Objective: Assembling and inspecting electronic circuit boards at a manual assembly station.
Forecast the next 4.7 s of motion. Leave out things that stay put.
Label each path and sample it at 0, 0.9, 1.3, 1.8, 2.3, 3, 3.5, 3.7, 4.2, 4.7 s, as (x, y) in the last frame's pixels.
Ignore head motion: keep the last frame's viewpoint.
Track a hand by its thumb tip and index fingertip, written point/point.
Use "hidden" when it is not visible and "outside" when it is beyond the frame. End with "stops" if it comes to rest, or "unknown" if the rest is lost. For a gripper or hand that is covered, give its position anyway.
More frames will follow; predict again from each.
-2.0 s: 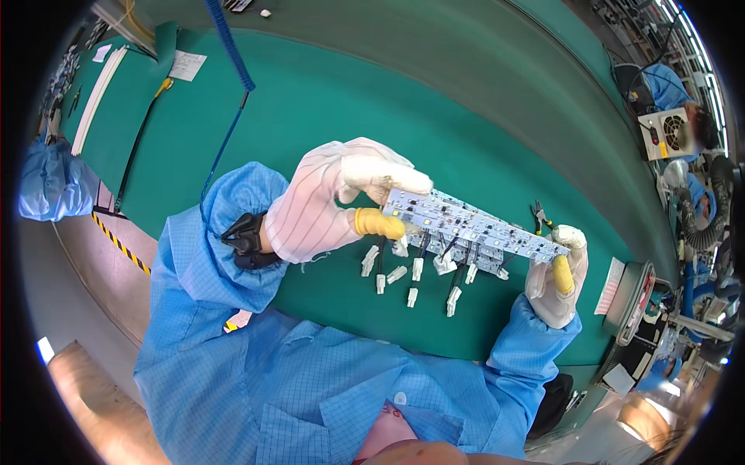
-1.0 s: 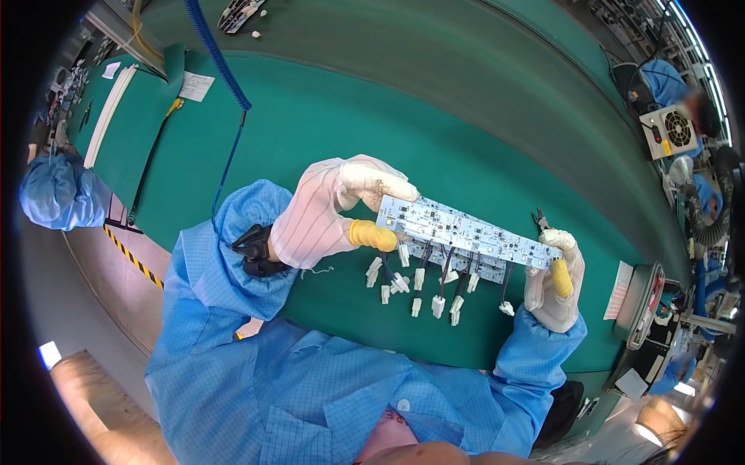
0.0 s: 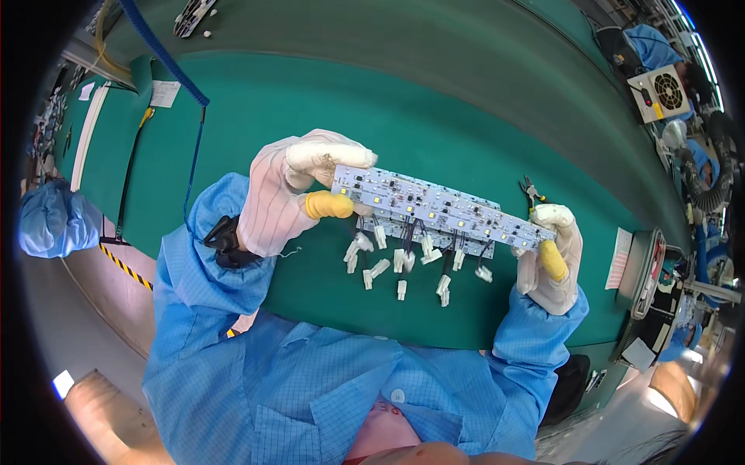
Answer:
long white LED circuit board with wire connectors: (448, 208) (460, 210) (463, 216) (454, 208) (461, 209) (442, 210) (440, 188) (446, 205) (444, 188) (449, 196)
left hand: (352, 220)/(365, 160) (328, 199)/(345, 142) (333, 188)/(346, 134) (332, 156)/(336, 118) (330, 171)/(339, 126) (347, 220)/(362, 150) (345, 167)/(353, 125) (351, 216)/(365, 150) (344, 150)/(351, 116) (346, 164)/(360, 129)
right hand: (555, 254)/(539, 214) (548, 250)/(525, 210) (537, 260)/(528, 219) (570, 269)/(519, 216) (546, 263)/(529, 213) (552, 240)/(528, 197) (536, 237)/(525, 195) (545, 228)/(528, 194) (533, 243)/(522, 195) (543, 241)/(525, 200)

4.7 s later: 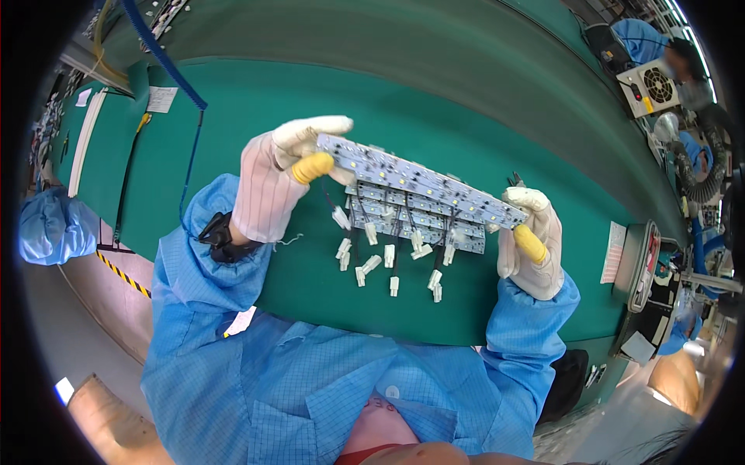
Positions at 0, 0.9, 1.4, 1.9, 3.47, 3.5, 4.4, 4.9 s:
long white LED circuit board with wire connectors: (425, 183) (417, 183) (424, 175) (423, 186) (279, 110) stops
long white LED circuit board with wire connectors: (407, 200) (407, 200) (407, 200) (407, 200) (407, 200) (407, 200) (436, 191) (429, 195)
left hand: (331, 161)/(345, 128) (320, 138)/(324, 109) (332, 179)/(349, 144) (315, 156)/(337, 137) (308, 125)/(322, 99) (326, 140)/(344, 115) (356, 209)/(362, 161) (340, 205)/(350, 148)
right hand: (528, 230)/(509, 192) (534, 247)/(498, 195) (528, 192)/(504, 171) (526, 227)/(499, 210) (463, 218)/(471, 191) (462, 216)/(472, 191) (529, 219)/(512, 177) (528, 224)/(516, 187)

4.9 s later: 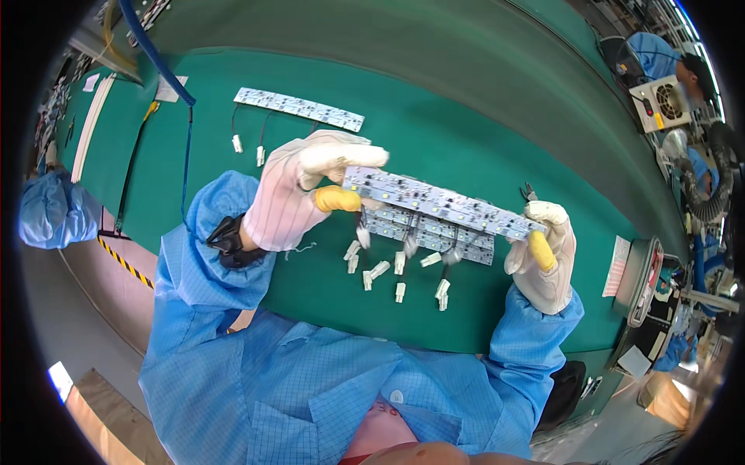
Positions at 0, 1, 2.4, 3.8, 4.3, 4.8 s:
long white LED circuit board with wire connectors: (449, 206) (453, 214) (445, 203) (434, 199) (439, 198) (449, 186)
left hand: (361, 212)/(372, 153) (341, 183)/(358, 136) (358, 205)/(370, 148) (337, 139)/(350, 116) (341, 200)/(366, 142) (350, 151)/(360, 143)
right hand: (544, 242)/(534, 202) (527, 260)/(526, 222) (546, 247)/(531, 203) (530, 275)/(507, 220) (534, 220)/(516, 198) (543, 229)/(522, 214)

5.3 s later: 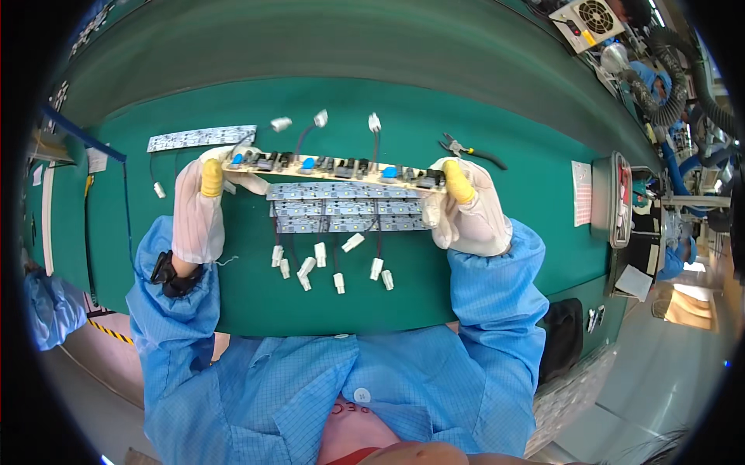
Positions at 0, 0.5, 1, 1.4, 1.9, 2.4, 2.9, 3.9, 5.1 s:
long white LED circuit board with wire connectors: (333, 169) (333, 161) (203, 136) stops
long white LED circuit board with wire connectors: (345, 191) (345, 191) (345, 191) (361, 219) (353, 181) (345, 182) (345, 188) (340, 184) (333, 177)
left hand: (218, 159)/(249, 152) (233, 154)/(261, 134) (151, 114)/(149, 91) (226, 209)/(260, 135) (277, 233)/(275, 172) (260, 225)/(259, 167) (251, 227)/(263, 169) (235, 176)/(238, 139) (238, 202)/(249, 153)
right hand: (460, 163)/(427, 179) (444, 181)/(423, 139) (413, 197)/(406, 161) (438, 207)/(439, 175) (453, 177)/(442, 147) (458, 186)/(447, 155) (455, 195)/(452, 162) (474, 217)/(433, 166) (457, 188)/(437, 147)

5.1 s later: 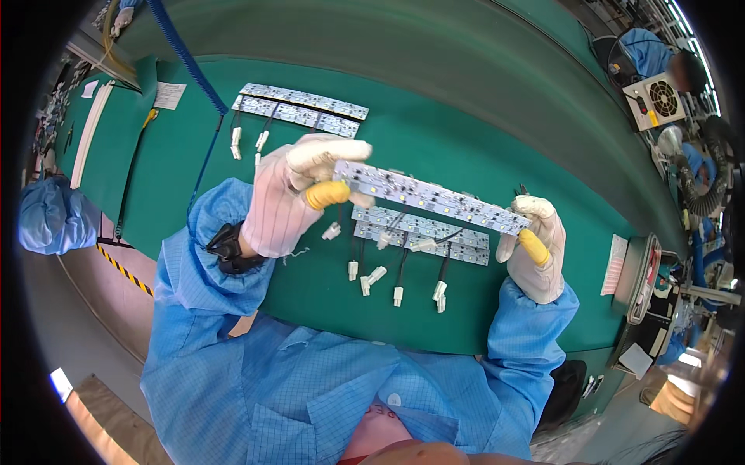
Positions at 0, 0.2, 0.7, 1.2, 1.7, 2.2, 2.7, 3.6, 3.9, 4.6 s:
long white LED circuit board with wire connectors: (434, 199) (429, 197) (432, 195) (414, 201) (417, 202) (410, 209) (405, 202) (399, 182) stops
short white LED circuit board segment: hidden hidden hidden hidden hidden hidden (505, 211) (402, 232) (410, 239) (412, 224)
left hand: (346, 196)/(364, 152) (346, 174)/(353, 137) (345, 170)/(356, 134) (337, 149)/(344, 125) (335, 148)/(347, 130) (327, 152)/(338, 128) (378, 194)/(381, 169) (388, 230)/(385, 236) (401, 234)/(390, 236) (390, 226)/(393, 239)
right hand: (533, 238)/(519, 196) (530, 248)/(518, 209) (530, 247)/(518, 203) (543, 281)/(509, 219) (529, 273)/(505, 217) (517, 288)/(510, 225) (498, 209)/(512, 197) (612, 231)/(631, 221) (610, 250)/(625, 244) (605, 239)/(625, 211)

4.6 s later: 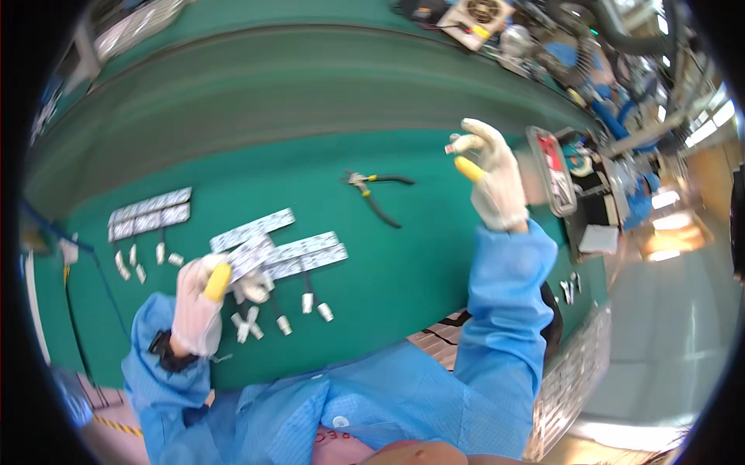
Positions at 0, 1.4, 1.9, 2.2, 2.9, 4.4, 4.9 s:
long white LED circuit board with wire connectors: (253, 230) (253, 230) (253, 230) (253, 230) (253, 230) (283, 243) (282, 241)
short white LED circuit board segment: (248, 257) hidden (233, 269) (299, 215) hidden hidden hidden
left hand: (228, 268)/(244, 277) (216, 313)/(234, 286) (215, 279)/(207, 283) (223, 296)/(225, 260) (201, 262)/(215, 250) (230, 286)/(219, 236) (223, 288)/(216, 236)
right hand: (453, 163)/(464, 124) (235, 310)/(185, 327) (228, 272)/(221, 239) (317, 213)/(306, 195) (594, 294)/(595, 301) (315, 227)/(306, 199) (314, 240)/(307, 207)

